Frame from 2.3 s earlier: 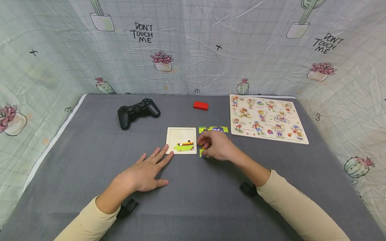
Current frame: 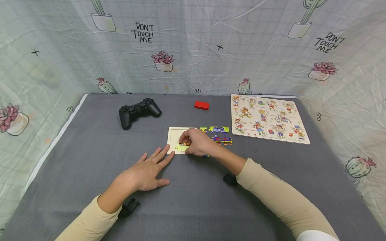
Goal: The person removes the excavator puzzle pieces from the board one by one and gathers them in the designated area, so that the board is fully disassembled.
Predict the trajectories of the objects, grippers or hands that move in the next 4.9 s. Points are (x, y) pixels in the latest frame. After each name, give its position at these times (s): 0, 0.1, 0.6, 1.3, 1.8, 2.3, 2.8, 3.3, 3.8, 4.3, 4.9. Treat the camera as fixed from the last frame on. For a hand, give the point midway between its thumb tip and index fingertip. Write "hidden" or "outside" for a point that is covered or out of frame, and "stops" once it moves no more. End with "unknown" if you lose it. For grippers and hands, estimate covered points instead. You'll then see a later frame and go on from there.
lime green puzzle edge piece: (182, 147) (182, 147) (181, 147) (182, 147) (189, 146) (201, 148) (212, 149) (216, 151) stops
right hand: (182, 150) (182, 149) (182, 149) (181, 148) (188, 148) (201, 149) (212, 150) (217, 152) stops

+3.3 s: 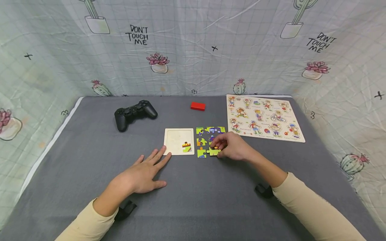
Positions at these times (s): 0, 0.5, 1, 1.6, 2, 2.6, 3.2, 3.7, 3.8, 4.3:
right hand: (214, 152) (214, 154) (214, 154) (214, 154) (209, 151) (195, 148) (186, 148) stops

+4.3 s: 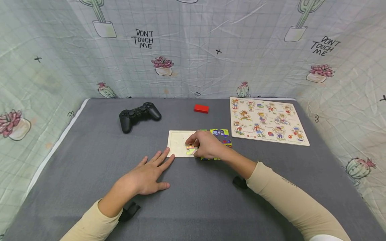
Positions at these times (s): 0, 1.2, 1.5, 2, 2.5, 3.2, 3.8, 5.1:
green and orange puzzle corner piece: (191, 149) (191, 150) (191, 150) (191, 149) (194, 149) (209, 150) (221, 152) (230, 155)
right hand: (189, 151) (189, 153) (189, 153) (189, 152) (193, 152) (208, 152) (220, 155) (229, 157)

